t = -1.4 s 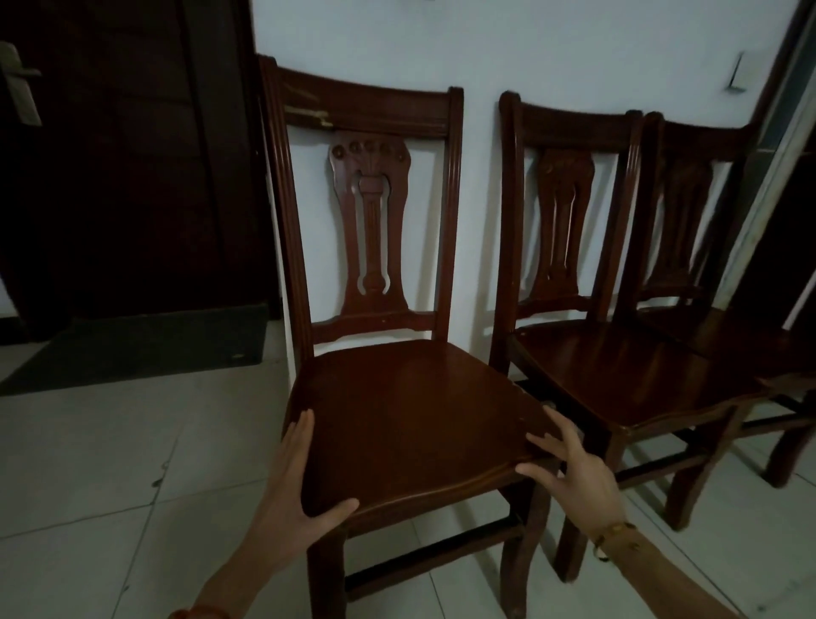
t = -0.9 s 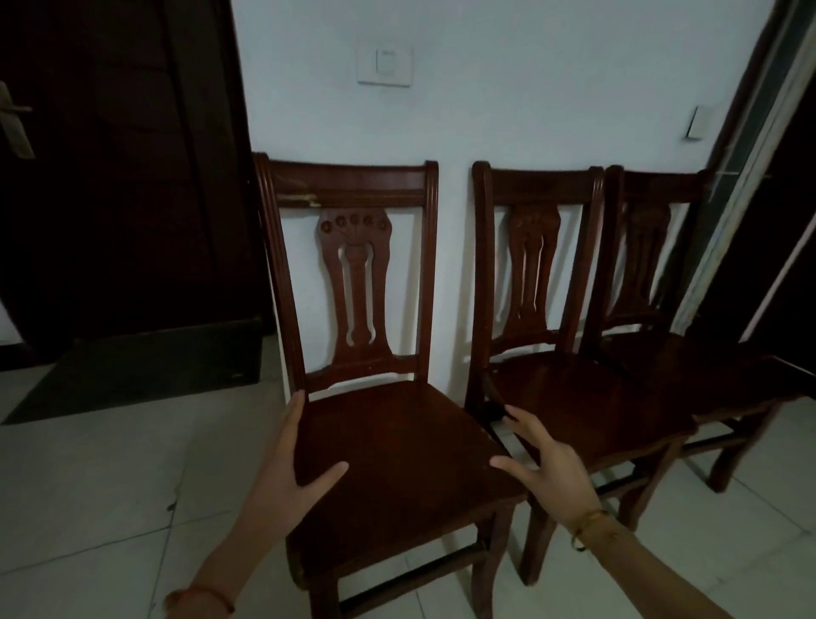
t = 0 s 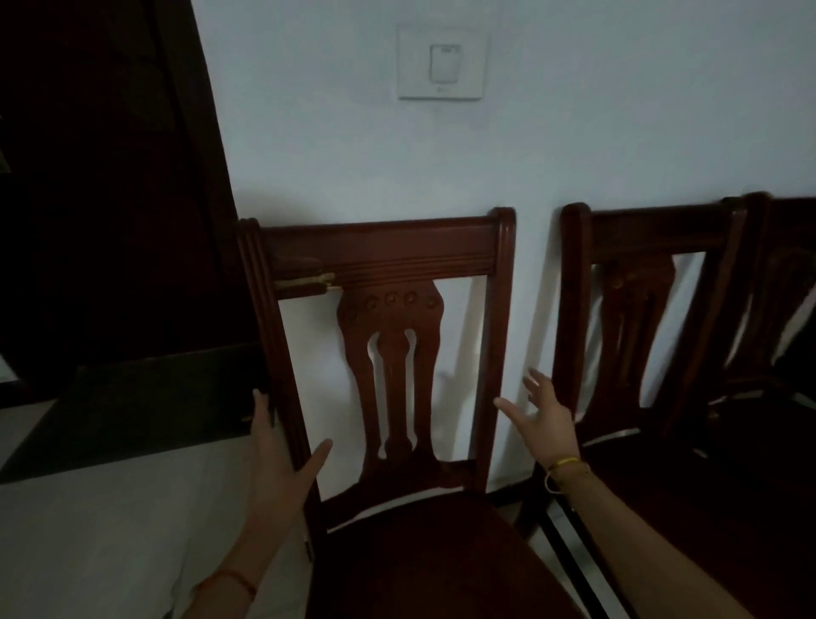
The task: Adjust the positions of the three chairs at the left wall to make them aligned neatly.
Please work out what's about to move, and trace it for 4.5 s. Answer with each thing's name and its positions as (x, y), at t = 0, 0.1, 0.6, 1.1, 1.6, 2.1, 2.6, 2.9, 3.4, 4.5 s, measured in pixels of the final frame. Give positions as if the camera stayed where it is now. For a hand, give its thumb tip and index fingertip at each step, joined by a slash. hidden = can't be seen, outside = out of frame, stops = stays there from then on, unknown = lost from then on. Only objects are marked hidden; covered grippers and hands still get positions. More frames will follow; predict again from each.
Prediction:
dark wooden chair with scuffed top rail: (400, 466) (400, 466) (400, 456) (433, 451) (428, 471) (428, 471) (428, 471) (428, 471) (428, 471) hidden
left hand: (337, 443)/(260, 389) (332, 424)/(259, 375) (312, 413)/(272, 358) (350, 412)/(312, 359) (367, 411)/(300, 356) (534, 504)/(456, 391) unknown
right hand: (494, 402)/(528, 370) (475, 383)/(511, 356) (480, 379)/(494, 360) (507, 374)/(528, 357) (505, 399)/(537, 364) (717, 493)/(710, 421) unknown

